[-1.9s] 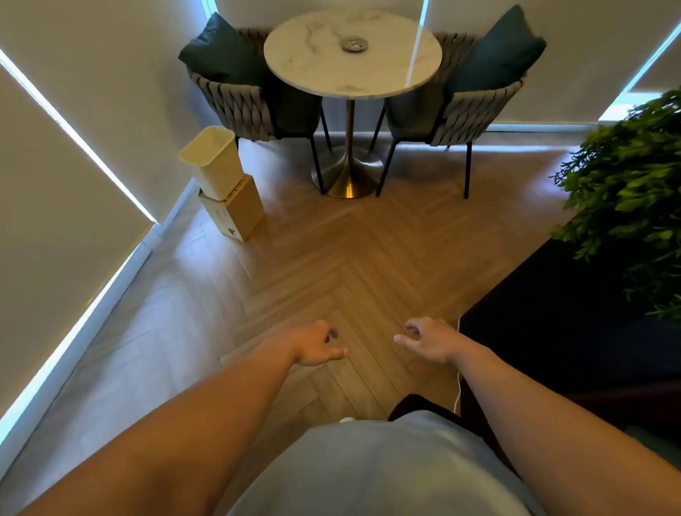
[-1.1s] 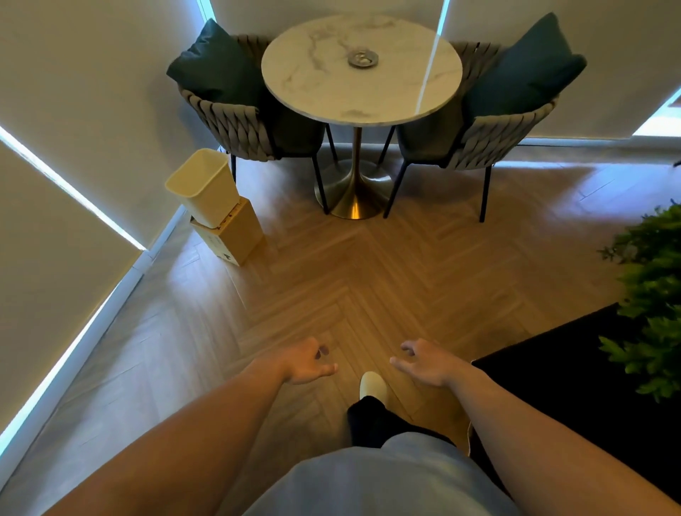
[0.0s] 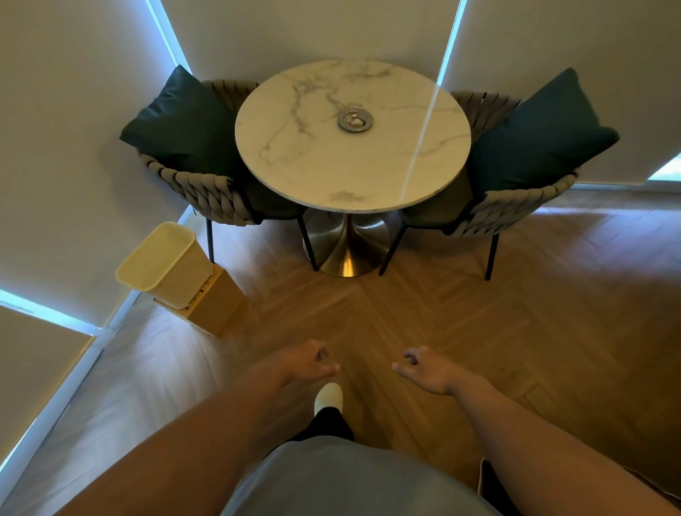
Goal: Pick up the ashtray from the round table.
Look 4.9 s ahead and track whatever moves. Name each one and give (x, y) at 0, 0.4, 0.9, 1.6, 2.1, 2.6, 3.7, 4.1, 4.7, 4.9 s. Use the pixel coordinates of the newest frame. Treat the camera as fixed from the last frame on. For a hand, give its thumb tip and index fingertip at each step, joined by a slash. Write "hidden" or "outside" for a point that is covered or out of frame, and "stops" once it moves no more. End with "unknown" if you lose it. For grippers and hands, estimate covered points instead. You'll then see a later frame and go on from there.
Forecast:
round metal ashtray: (355, 120) (355, 120) (355, 120) (355, 120) (355, 120) (355, 120) (355, 120) (355, 116) (351, 133) (348, 141)
left hand: (338, 366)/(329, 352) (319, 296)/(314, 288) (336, 231)/(329, 233) (357, 160)/(347, 167) (337, 132)/(331, 136) (345, 122)/(335, 111) (352, 128)/(345, 108) (351, 126)/(346, 110) (345, 144)/(340, 120) (342, 153)/(338, 127)
right hand: (390, 364)/(404, 353) (367, 296)/(382, 292) (371, 232)/(381, 233) (380, 159)/(388, 166) (364, 133)/(375, 140) (366, 119)/(376, 115) (357, 132)/(367, 108) (358, 128)/(365, 107) (354, 146)/(362, 120) (352, 154)/(360, 127)

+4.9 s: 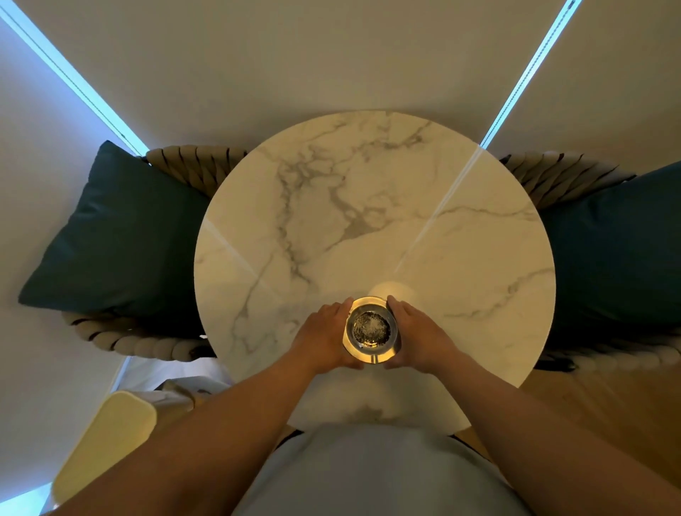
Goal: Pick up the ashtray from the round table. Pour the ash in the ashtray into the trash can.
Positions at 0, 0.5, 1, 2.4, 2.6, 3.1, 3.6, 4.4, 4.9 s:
round metal ashtray: (371, 330) (359, 347) (349, 381) outside outside outside (42, 507) (102, 461) (104, 459)
left hand: (364, 368)/(353, 298) (348, 387)/(346, 317) (349, 427)/(327, 348) outside outside outside outside/(5, 510) (105, 488)/(69, 462) (106, 487)/(73, 454)
right hand: (380, 368)/(389, 294) (364, 389)/(380, 315) (363, 423)/(361, 337) outside outside outside outside/(30, 475) (111, 434)/(111, 430) (115, 434)/(114, 434)

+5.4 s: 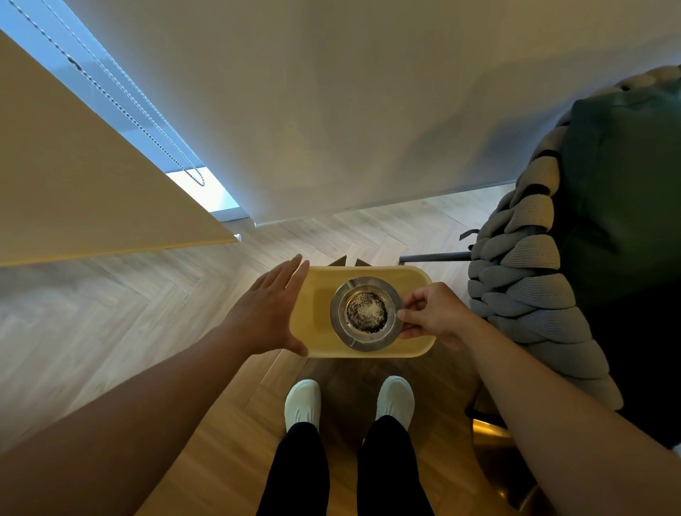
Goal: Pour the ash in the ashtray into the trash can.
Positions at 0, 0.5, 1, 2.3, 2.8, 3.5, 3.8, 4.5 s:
round metal ashtray: (366, 314) (369, 300) (362, 307) (371, 305) (368, 302) (360, 309) (358, 312) (357, 322)
left hand: (312, 355)/(305, 260) (312, 360)/(303, 262) (313, 359)/(303, 262) (327, 352)/(307, 264) (344, 348)/(330, 268) (349, 348)/(340, 278) (348, 347)/(338, 279) (348, 367)/(327, 286)
right hand: (399, 318)/(398, 310) (397, 306)/(396, 301) (395, 336)/(389, 316) (397, 316)/(394, 313) (398, 314)/(397, 310) (391, 322)/(387, 278) (374, 355)/(383, 279) (363, 367)/(384, 281)

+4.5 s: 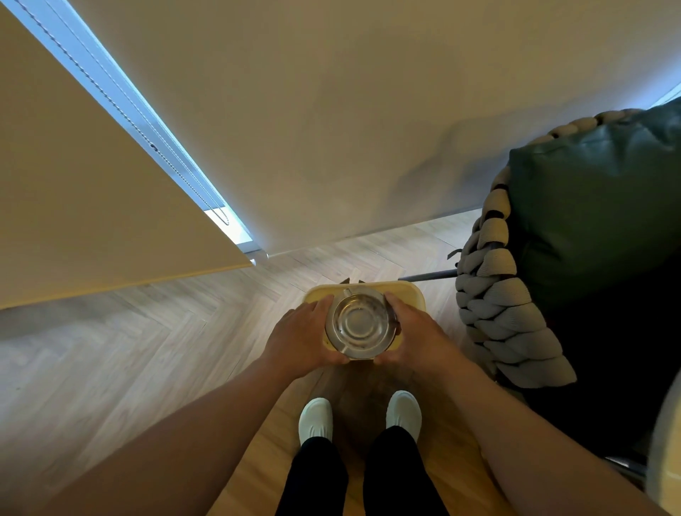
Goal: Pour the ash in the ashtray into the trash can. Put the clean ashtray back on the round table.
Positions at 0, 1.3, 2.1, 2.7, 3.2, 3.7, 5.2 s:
round metal ashtray: (361, 323) (351, 479) outside outside outside outside outside
left hand: (356, 358)/(336, 297) outside/(319, 406) outside/(346, 485) outside outside outside outside
right hand: (368, 360)/(381, 291) outside/(382, 411) outside/(408, 481) outside outside outside outside

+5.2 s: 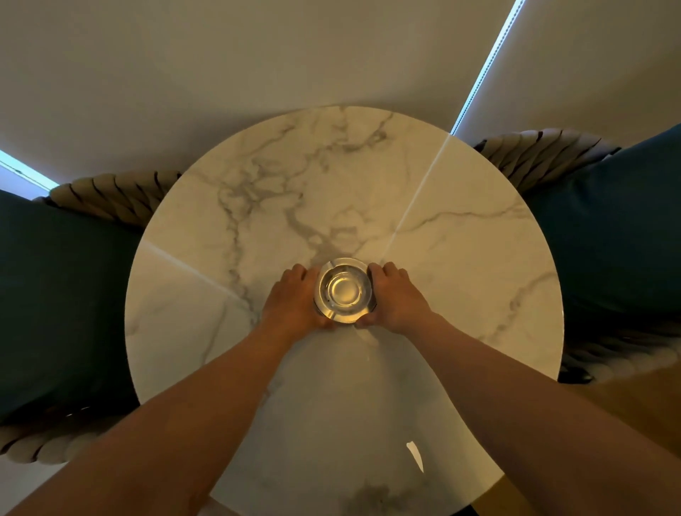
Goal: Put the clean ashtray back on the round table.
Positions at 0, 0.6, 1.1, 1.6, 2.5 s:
right hand: (356, 329)/(370, 274) (356, 326)/(362, 261) (360, 327)/(367, 267) (350, 325)/(374, 276) (359, 326)/(377, 270)

